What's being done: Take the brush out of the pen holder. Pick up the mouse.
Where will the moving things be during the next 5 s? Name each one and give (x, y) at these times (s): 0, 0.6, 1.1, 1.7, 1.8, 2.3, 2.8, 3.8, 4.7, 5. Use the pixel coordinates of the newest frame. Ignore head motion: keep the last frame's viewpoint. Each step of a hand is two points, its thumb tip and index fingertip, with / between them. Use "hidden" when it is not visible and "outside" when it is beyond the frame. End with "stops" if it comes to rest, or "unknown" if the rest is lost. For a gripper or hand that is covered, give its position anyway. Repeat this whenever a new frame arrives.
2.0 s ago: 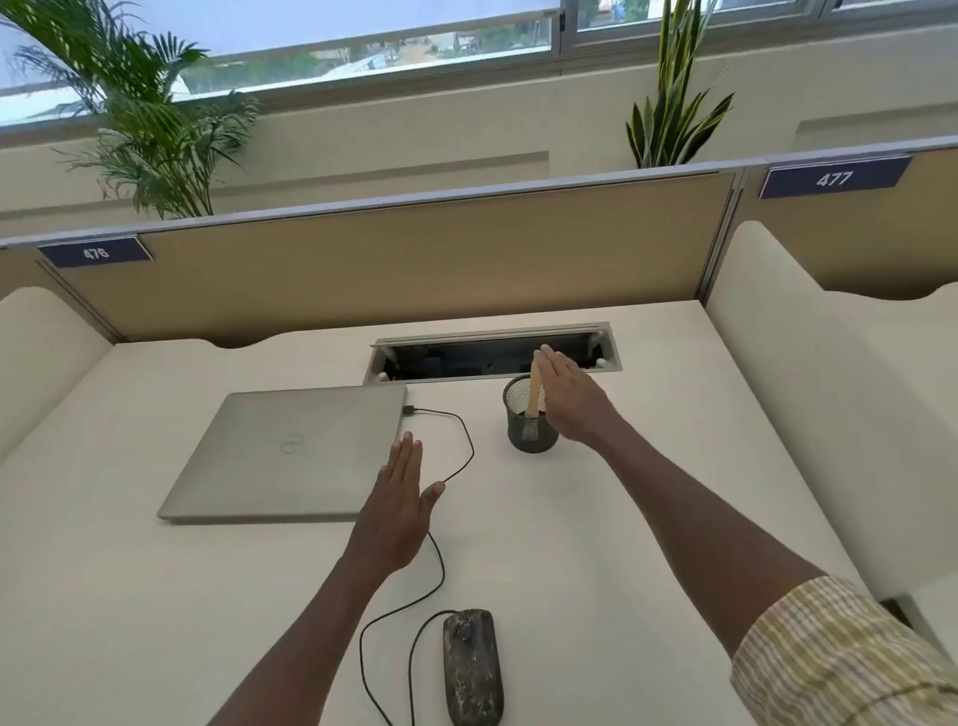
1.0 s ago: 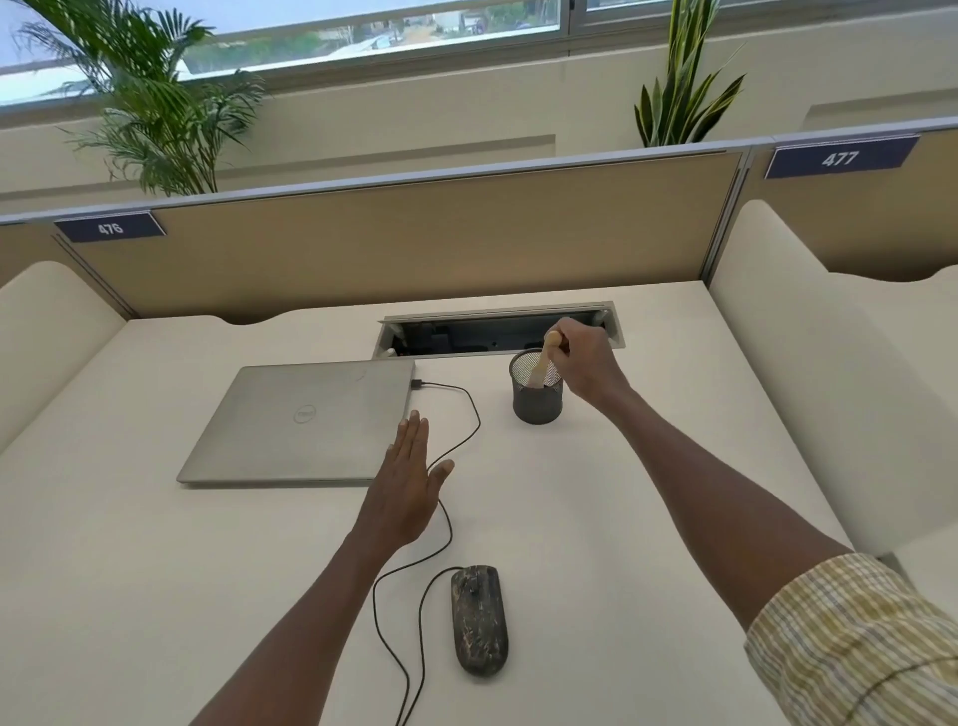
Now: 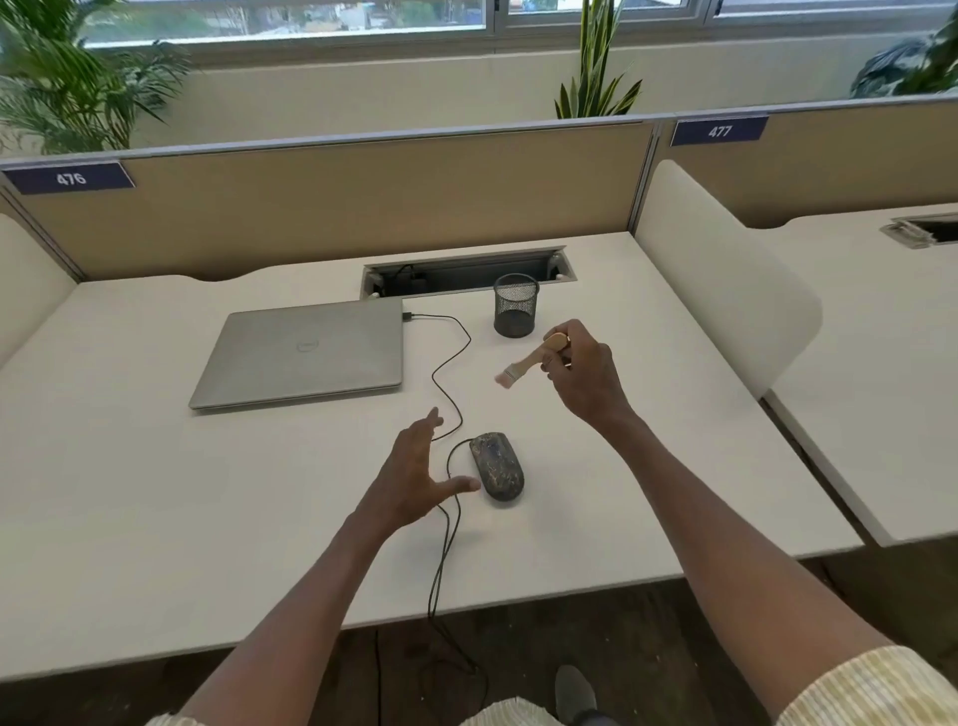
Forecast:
small wooden-handled brush: (531, 359) (555, 381) (564, 389) (557, 393) (557, 393) (561, 394) (568, 393) (550, 380) (555, 405) (517, 460)
dusty dark wired mouse: (497, 466) (497, 466) (497, 466) (497, 466) (497, 466) (498, 465) (496, 463) (485, 455) (486, 483) (443, 546)
left hand: (476, 484)/(433, 412) (512, 511)/(454, 438) (516, 512)/(462, 439) (519, 504)/(468, 438) (520, 504)/(468, 438) (522, 502)/(469, 438) (520, 496)/(473, 441) (522, 503)/(458, 428) (520, 544)/(457, 450) (481, 627)/(421, 501)
right hand: (551, 354)/(550, 346) (579, 375)/(575, 366) (588, 381)/(585, 373) (581, 386)/(576, 379) (581, 386)/(575, 380) (583, 387)/(580, 381) (592, 386)/(587, 379) (571, 370)/(569, 366) (576, 395)/(575, 390) (542, 450)/(542, 440)

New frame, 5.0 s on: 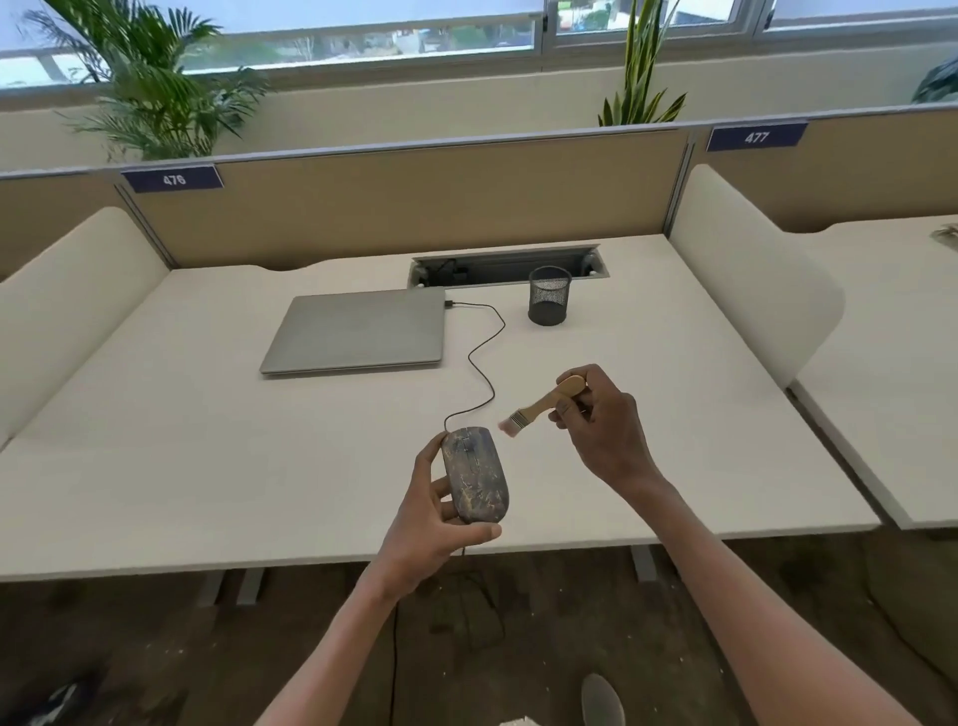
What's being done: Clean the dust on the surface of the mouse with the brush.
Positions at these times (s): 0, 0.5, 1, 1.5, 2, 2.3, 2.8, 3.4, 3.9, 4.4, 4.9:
small wooden-handled brush: (542, 406) (500, 495) (536, 567) (487, 651) (270, 715) (224, 709) (243, 692) (228, 718) outside outside outside
dusty dark wired mouse: (474, 475) (392, 584) (395, 702) outside outside outside outside outside outside outside outside
left hand: (504, 538)/(458, 436) (419, 675)/(381, 526) outside/(369, 625) outside/(337, 679) outside/(223, 722) outside/(213, 724) outside/(233, 705) outside outside outside outside
right hand: (564, 398)/(564, 388) (524, 484)/(524, 470) (568, 555)/(565, 533) (513, 637)/(517, 620) (295, 704)/(304, 636) (253, 687)/(226, 623) (273, 666)/(237, 612) (257, 698)/(219, 644) outside/(245, 678) outside/(244, 696) outside

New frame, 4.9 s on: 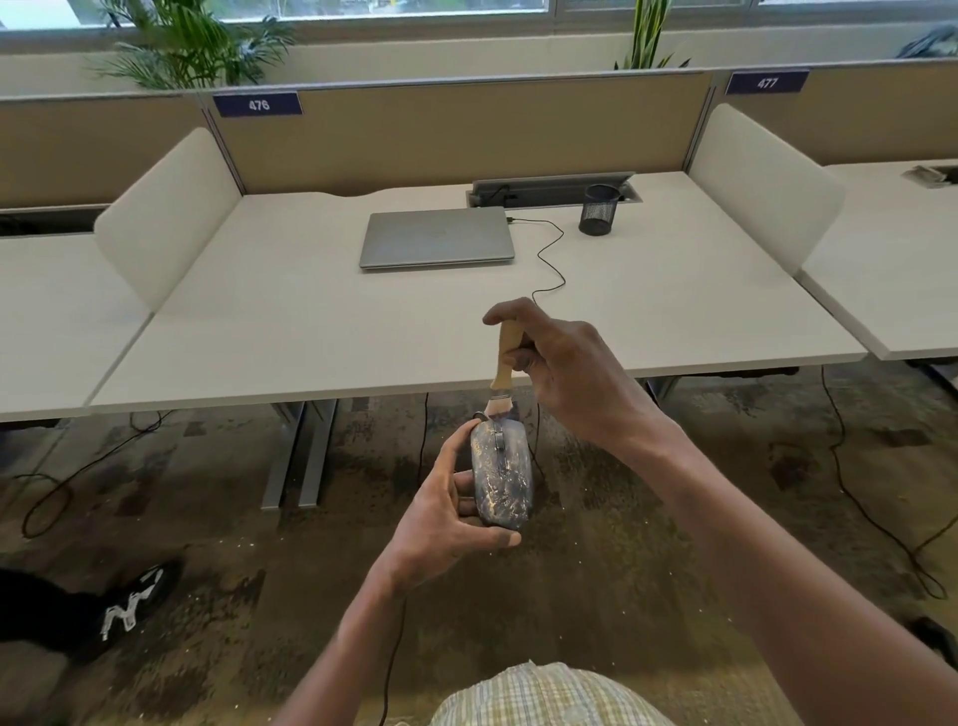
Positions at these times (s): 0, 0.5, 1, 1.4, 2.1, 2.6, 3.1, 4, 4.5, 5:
small wooden-handled brush: (504, 367) (511, 371) (512, 371) (510, 375) (517, 375) (527, 367) (530, 370) (557, 384) (560, 374) (521, 368)
dusty dark wired mouse: (501, 472) (500, 468) (508, 467) (504, 462) (505, 463) (500, 465) (490, 459) (481, 456) (485, 452) (489, 458)
left hand: (514, 540)/(478, 422) (511, 532)/(476, 415) (519, 533)/(484, 416) (516, 527)/(482, 411) (517, 530)/(482, 412) (515, 532)/(476, 414) (507, 526)/(468, 413) (500, 523)/(460, 411) (508, 521)/(464, 408) (507, 524)/(470, 410)
right hand: (524, 359)/(492, 316) (528, 361)/(495, 321) (532, 361)/(496, 322) (527, 365)/(491, 327) (537, 364)/(501, 326) (546, 350)/(518, 317) (565, 357)/(544, 338) (588, 378)/(588, 359) (588, 368)/(591, 346) (548, 356)/(529, 329)

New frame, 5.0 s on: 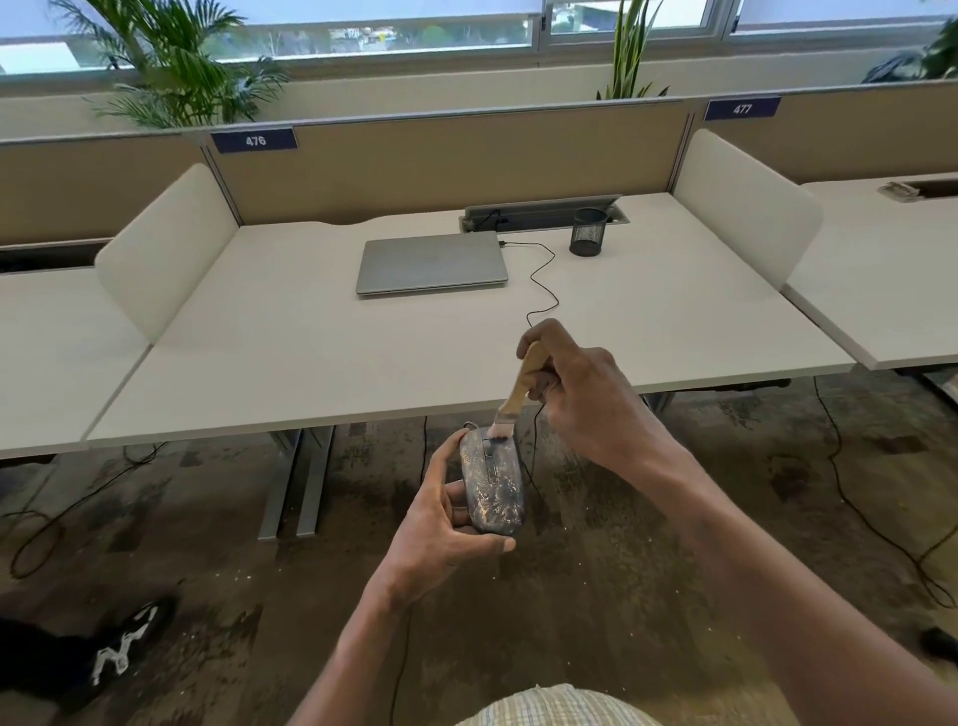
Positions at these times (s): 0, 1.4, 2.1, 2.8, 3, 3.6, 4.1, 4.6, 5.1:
small wooden-handled brush: (519, 391) (510, 399) (527, 387) (553, 404) (554, 397) (542, 385) (531, 393) (553, 405) (561, 384)
dusty dark wired mouse: (491, 481) (487, 477) (484, 472) (478, 466) (478, 461) (476, 458) (473, 459) (469, 458) (480, 462)
left hand: (511, 547)/(471, 433) (508, 543)/(462, 430) (505, 542)/(461, 431) (501, 534)/(453, 425) (505, 528)/(457, 420) (500, 522)/(454, 418) (500, 525)/(450, 420) (494, 521)/(447, 417) (500, 527)/(456, 421)
right hand: (545, 378)/(526, 353) (536, 385)/(513, 365) (557, 374)/(541, 352) (585, 394)/(585, 376) (582, 390)/(587, 373) (572, 377)/(571, 355) (562, 389)/(553, 363) (576, 396)/(585, 379) (589, 371)/(593, 352)

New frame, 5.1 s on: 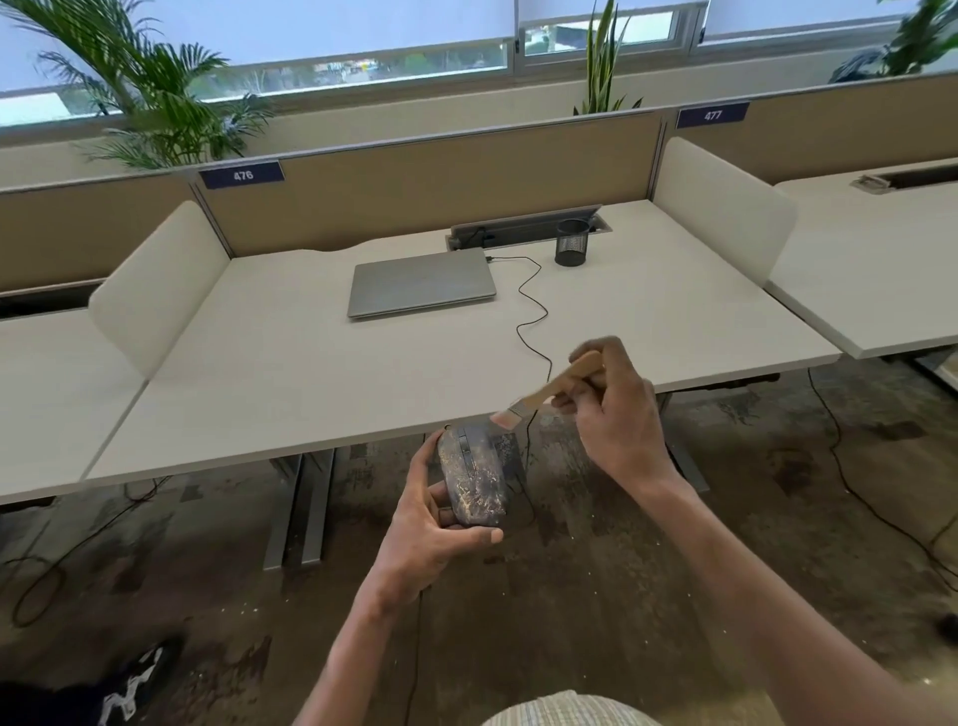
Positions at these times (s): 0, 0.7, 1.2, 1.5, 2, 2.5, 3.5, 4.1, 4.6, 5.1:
small wooden-handled brush: (546, 392) (486, 384) (496, 371) (507, 379) (501, 369) (489, 381) (500, 388) (521, 407) (503, 401) (501, 403)
right hand: (572, 379)/(574, 360) (514, 359)/(486, 346) (539, 348)/(505, 332) (546, 353)/(514, 339) (543, 349)/(513, 331) (507, 367)/(483, 335) (515, 371)/(495, 342) (540, 392)/(527, 370) (522, 392)/(502, 360) (527, 392)/(508, 370)

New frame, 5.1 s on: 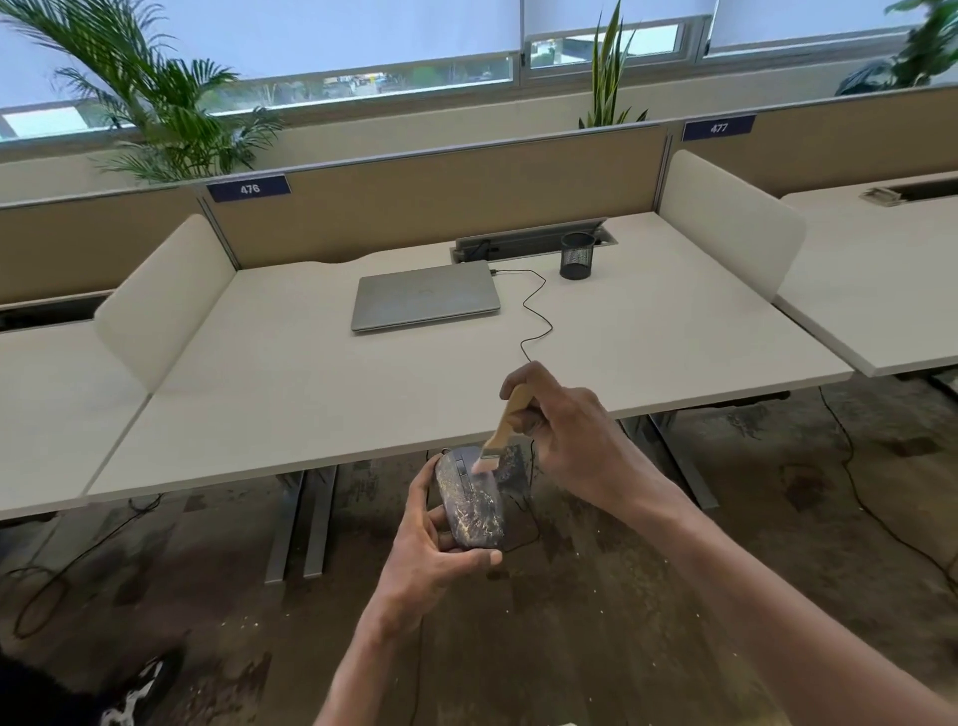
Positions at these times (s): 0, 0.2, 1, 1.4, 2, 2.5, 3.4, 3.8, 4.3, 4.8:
small wooden-handled brush: (503, 430) (516, 441) (519, 438) (501, 439) (487, 415) (468, 420) (480, 440) (503, 437) (515, 430) (539, 413)
right hand: (529, 418)/(510, 395) (547, 430)/(524, 410) (549, 422)/(535, 407) (532, 423)/(509, 406) (521, 396)/(493, 382) (498, 398)/(469, 386) (510, 422)/(483, 410) (537, 421)/(513, 407) (556, 412)/(535, 398) (571, 404)/(569, 395)

